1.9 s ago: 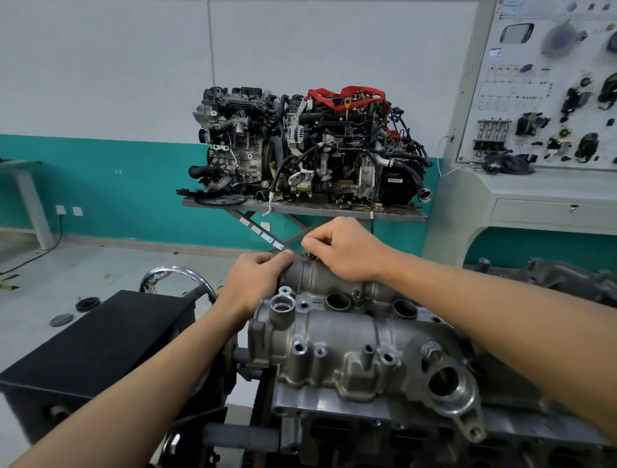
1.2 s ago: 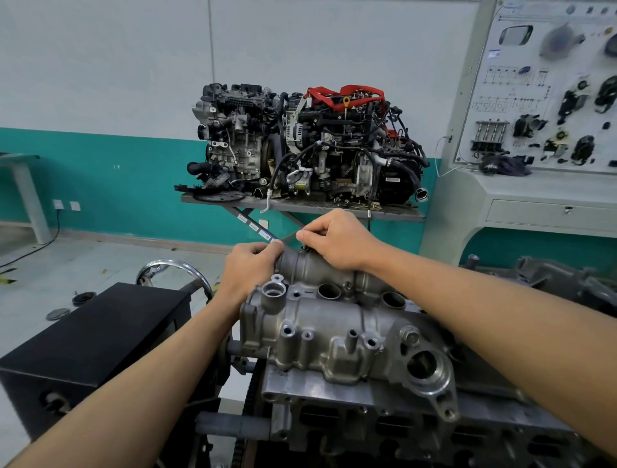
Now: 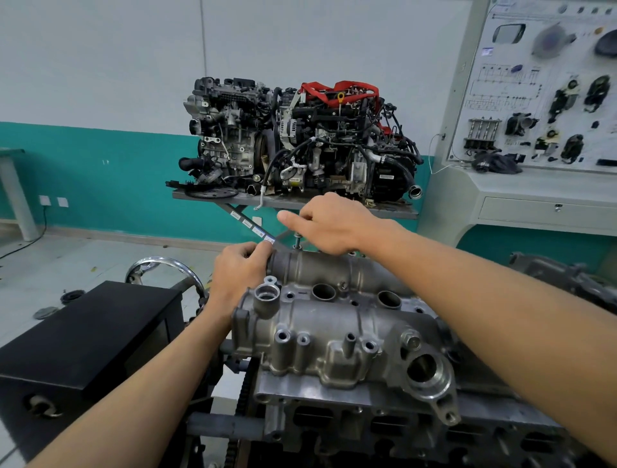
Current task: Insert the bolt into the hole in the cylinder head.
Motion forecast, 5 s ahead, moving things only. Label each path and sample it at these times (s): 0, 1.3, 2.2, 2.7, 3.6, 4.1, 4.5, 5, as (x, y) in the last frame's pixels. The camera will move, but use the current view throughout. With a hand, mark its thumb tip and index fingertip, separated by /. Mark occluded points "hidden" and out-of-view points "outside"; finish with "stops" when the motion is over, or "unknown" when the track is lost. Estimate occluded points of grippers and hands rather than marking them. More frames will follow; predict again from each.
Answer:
right hand: (279, 210)/(317, 236) (289, 234)/(299, 244) (289, 231)/(295, 243) (289, 233)/(291, 244) (291, 240)/(306, 236) (284, 236)/(309, 241) (286, 236)/(307, 239) (284, 234)/(305, 236)

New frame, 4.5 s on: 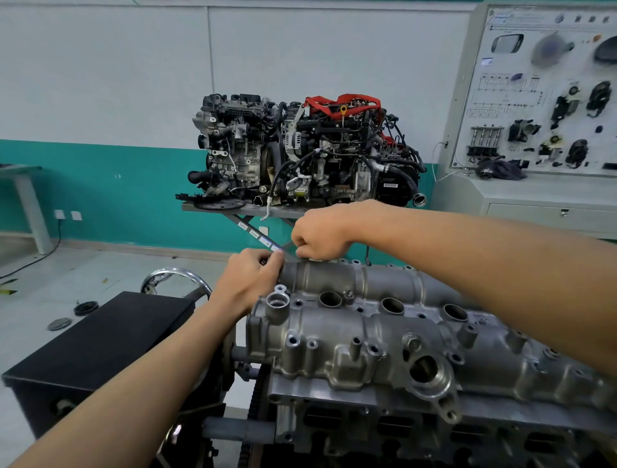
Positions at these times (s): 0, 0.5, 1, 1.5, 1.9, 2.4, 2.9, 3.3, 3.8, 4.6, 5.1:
long steel bolt: hidden hidden hidden hidden hidden (375, 198) (414, 242) (407, 266) (411, 260) (407, 265) (407, 267)
bunch of long bolts: hidden hidden hidden (254, 244) (321, 234) (338, 239) (339, 240) (351, 232) (356, 225) (354, 242) (352, 238)
left hand: (281, 248)/(263, 276) (281, 248)/(270, 278) (253, 219)/(253, 266) (245, 172)/(275, 218) (332, 163)/(350, 210) (359, 206)/(363, 226) (353, 217)/(361, 222) (364, 206)/(355, 228) (374, 222)/(360, 224) (367, 246)/(356, 248) (370, 248)/(352, 252)
right hand: (294, 246)/(313, 249) (292, 245)/(311, 246) (290, 249)/(315, 248) (279, 188)/(314, 215) (325, 204)/(335, 211) (386, 179)/(386, 189) (417, 222)/(418, 233) (395, 253)/(431, 267) (395, 232)/(432, 251) (399, 253)/(411, 259) (398, 258)/(425, 264)

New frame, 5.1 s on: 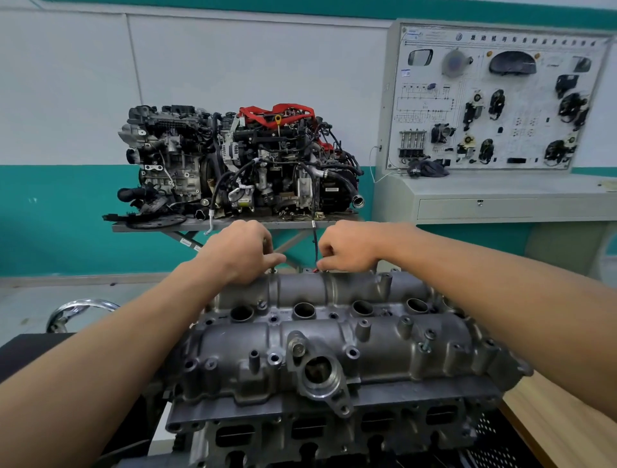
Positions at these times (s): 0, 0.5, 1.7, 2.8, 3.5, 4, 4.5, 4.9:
bunch of long bolts: (266, 248) (264, 250) (249, 224) (256, 270) (226, 262) (227, 264) (228, 266) (201, 262)
left hand: (286, 256)/(267, 262) (285, 264)/(268, 267) (259, 224)/(266, 234) (270, 265)/(258, 282) (240, 252)/(230, 259) (239, 252)/(228, 263) (239, 258)/(231, 271) (233, 251)/(232, 274)
right hand: (314, 262)/(339, 265) (309, 255)/(343, 262) (299, 248)/(340, 259) (315, 260)/(326, 267) (309, 258)/(322, 266) (309, 257)/(338, 260) (312, 258)/(338, 263) (309, 254)/(341, 260)

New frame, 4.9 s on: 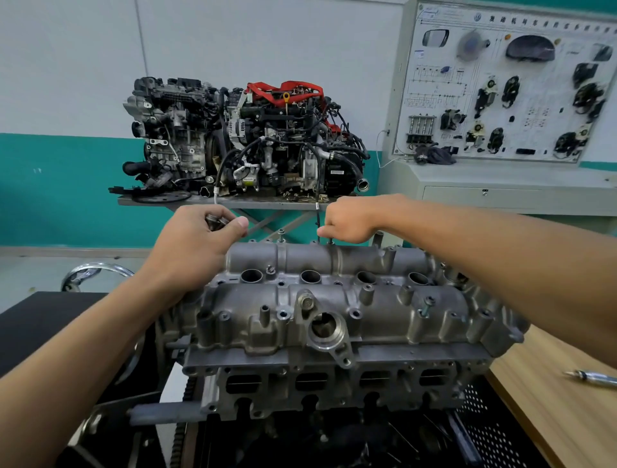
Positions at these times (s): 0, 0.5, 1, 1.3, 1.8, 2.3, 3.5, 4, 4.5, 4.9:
bunch of long bolts: (216, 224) (223, 226) (223, 260) (238, 243) (257, 234) (273, 244) (264, 237) (289, 257) hidden hidden
long steel bolt: hidden hidden hidden hidden hidden (298, 205) hidden (355, 308) stops
left hand: (246, 215)/(245, 237) (250, 216)/(246, 242) (251, 190)/(261, 226) (245, 181)/(279, 224) (236, 162)/(297, 209) (301, 184)/(314, 211) (283, 212)/(288, 245) (313, 229)/(300, 254) (257, 176)/(274, 226) (170, 182)/(241, 247)
right hand: (316, 226)/(347, 233) (313, 228)/(345, 232) (316, 227)/(349, 234) (312, 222)/(340, 231) (297, 176)/(330, 208) (304, 191)/(318, 211) (334, 298)/(374, 306) (328, 240)/(385, 272) (289, 201)/(321, 240) (189, 249)/(189, 252)

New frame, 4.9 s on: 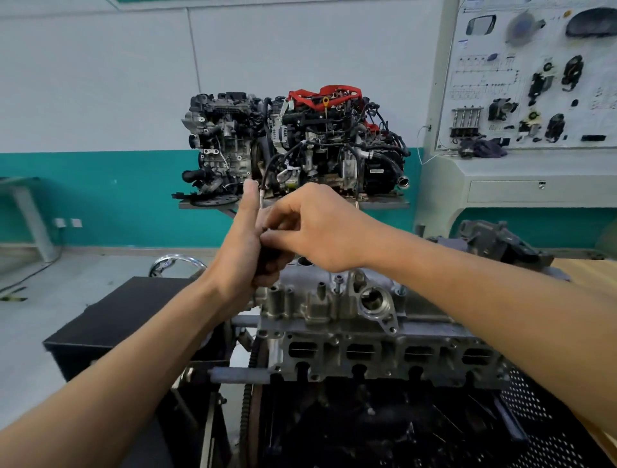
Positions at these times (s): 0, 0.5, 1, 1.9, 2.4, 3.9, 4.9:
long steel bolt: hidden (271, 275) (293, 274) (334, 271) (337, 285) stops
left hand: (255, 182)/(304, 232) (263, 271)/(287, 256) (251, 287)/(273, 239) (247, 283)/(279, 252) (351, 304)/(343, 258) (378, 229)/(363, 228) (270, 247)/(275, 263)
right hand: (265, 233)/(264, 237) (267, 259)/(266, 262) (270, 304)/(318, 283) (321, 246)/(345, 280) (371, 207)/(375, 255) (385, 218)/(376, 220) (367, 229)/(377, 231)

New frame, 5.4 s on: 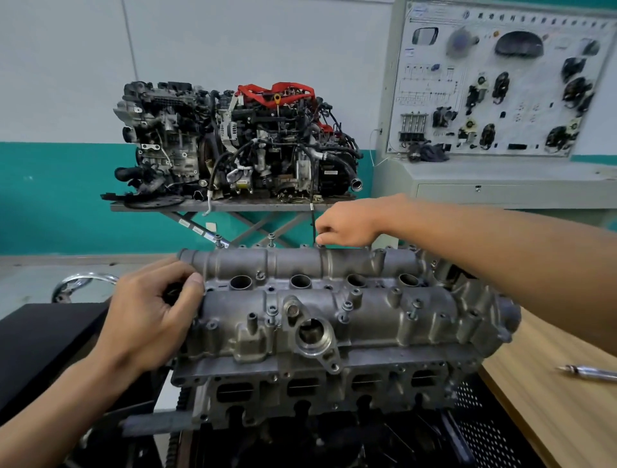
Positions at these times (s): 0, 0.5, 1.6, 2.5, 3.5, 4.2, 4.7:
dark steel bolt: hidden hidden outside outside (589, 306) (439, 285) (385, 278)
dark steel bolt: hidden hidden outside hidden (538, 309) hidden hidden
left hand: (199, 273)/(200, 295) (199, 274)/(199, 297) outside outside (530, 254)/(578, 290) (342, 230)/(320, 247) (347, 221)/(337, 239)
right hand: (315, 241)/(331, 242) (303, 232)/(339, 235) outside outside (565, 282)/(544, 248) (378, 263)/(362, 260) (386, 268)/(373, 265)

